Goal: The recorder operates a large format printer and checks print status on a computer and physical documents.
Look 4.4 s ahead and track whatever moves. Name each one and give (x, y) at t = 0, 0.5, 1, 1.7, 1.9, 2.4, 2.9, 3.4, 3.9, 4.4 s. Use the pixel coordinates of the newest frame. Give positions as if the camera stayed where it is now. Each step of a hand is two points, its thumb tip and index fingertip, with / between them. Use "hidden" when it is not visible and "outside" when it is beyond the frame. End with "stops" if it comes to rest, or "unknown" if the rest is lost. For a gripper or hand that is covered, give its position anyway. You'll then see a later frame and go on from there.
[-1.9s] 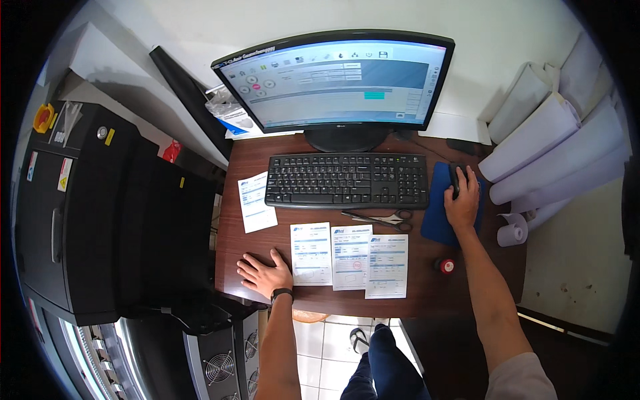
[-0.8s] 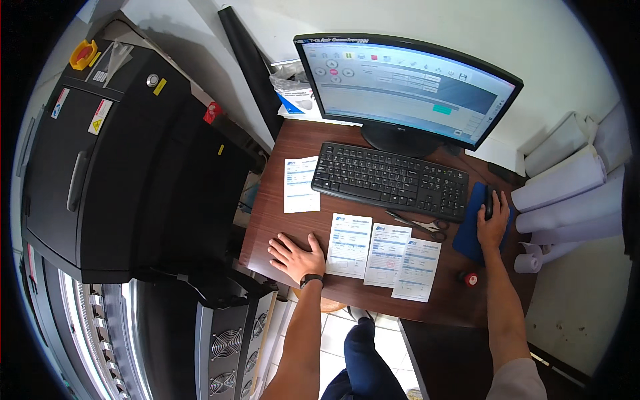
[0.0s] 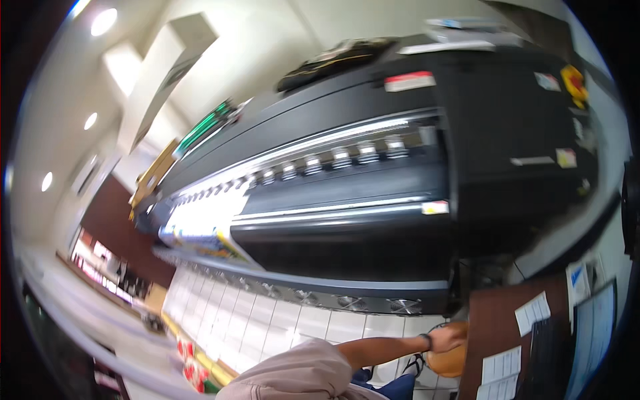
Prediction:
left hand: (458, 342)/(453, 338) (291, 362)/(293, 369) (282, 379)/(289, 385) (219, 333)/(224, 336) (224, 336)/(227, 340) (197, 327)/(199, 331) (181, 274)/(181, 272) (182, 254)/(183, 253) (181, 254)/(183, 253) (177, 248)/(178, 249)
right hand: (536, 382)/(543, 386) (376, 280)/(376, 281) (254, 309)/(254, 308) (217, 291)/(221, 290) (214, 286)/(217, 286) (203, 286)/(209, 287) (214, 292)/(220, 295) (207, 317)/(210, 322) (205, 312)/(208, 317) (210, 270)/(216, 280)

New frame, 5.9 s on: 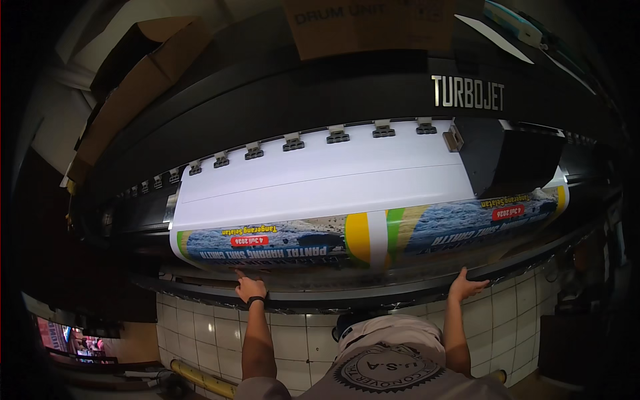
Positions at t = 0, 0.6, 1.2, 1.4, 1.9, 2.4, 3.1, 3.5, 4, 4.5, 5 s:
left hand: (257, 279)/(234, 269) (258, 276)/(235, 269) (258, 275)/(236, 268) (259, 276)/(235, 268) (259, 275)/(236, 267) (259, 275)/(236, 267) (256, 275)/(253, 280) stops

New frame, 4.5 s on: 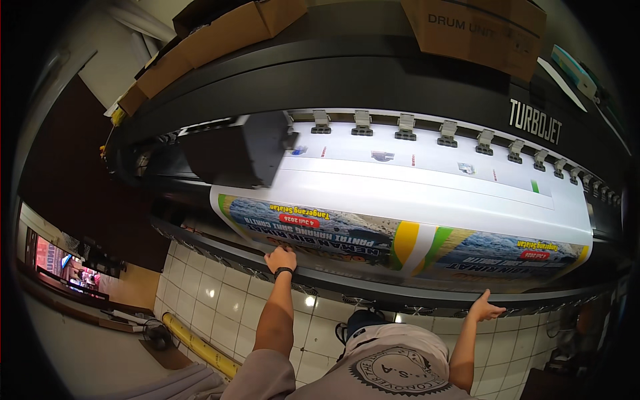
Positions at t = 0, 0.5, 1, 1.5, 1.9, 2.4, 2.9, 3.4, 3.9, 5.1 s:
left hand: (288, 247)/(285, 252) (289, 247)/(285, 254) (289, 246)/(286, 252) (291, 244)/(289, 249) (300, 248)/(297, 251) (306, 258)/(302, 259) (307, 258)/(306, 257) (365, 298)/(374, 274) (422, 297)/(420, 270) (449, 292)/(426, 289)
right hand: (487, 290)/(503, 310) (489, 290)/(505, 309) (482, 289)/(476, 290) (212, 392)/(204, 384) (121, 347)/(125, 344) (106, 345)/(106, 340) (391, 368)/(397, 366) outside outside (525, 359)/(522, 362)

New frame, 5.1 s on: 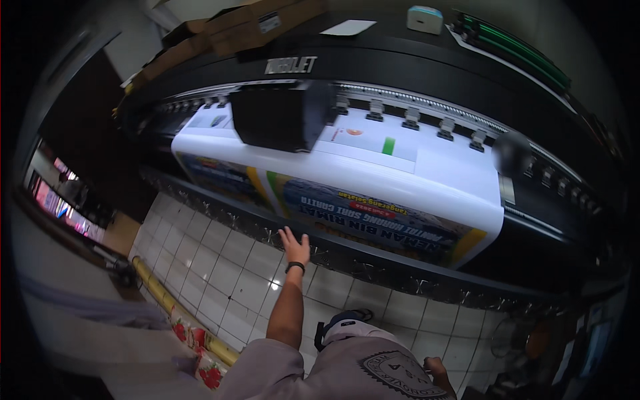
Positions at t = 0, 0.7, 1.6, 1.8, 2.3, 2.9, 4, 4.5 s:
left hand: (306, 237)/(286, 228) (307, 367)/(309, 370) (313, 279)/(312, 281) (359, 298)/(356, 298) (433, 337)/(429, 336) (578, 315)/(581, 309) (572, 307)/(573, 302) (571, 308)/(573, 302)
right hand: (425, 360)/(424, 363) (421, 306)/(421, 310) (398, 373)/(398, 377) outside (447, 393)/(442, 395) (521, 395)/(518, 395) (558, 373)/(559, 372) (556, 375)/(555, 375)

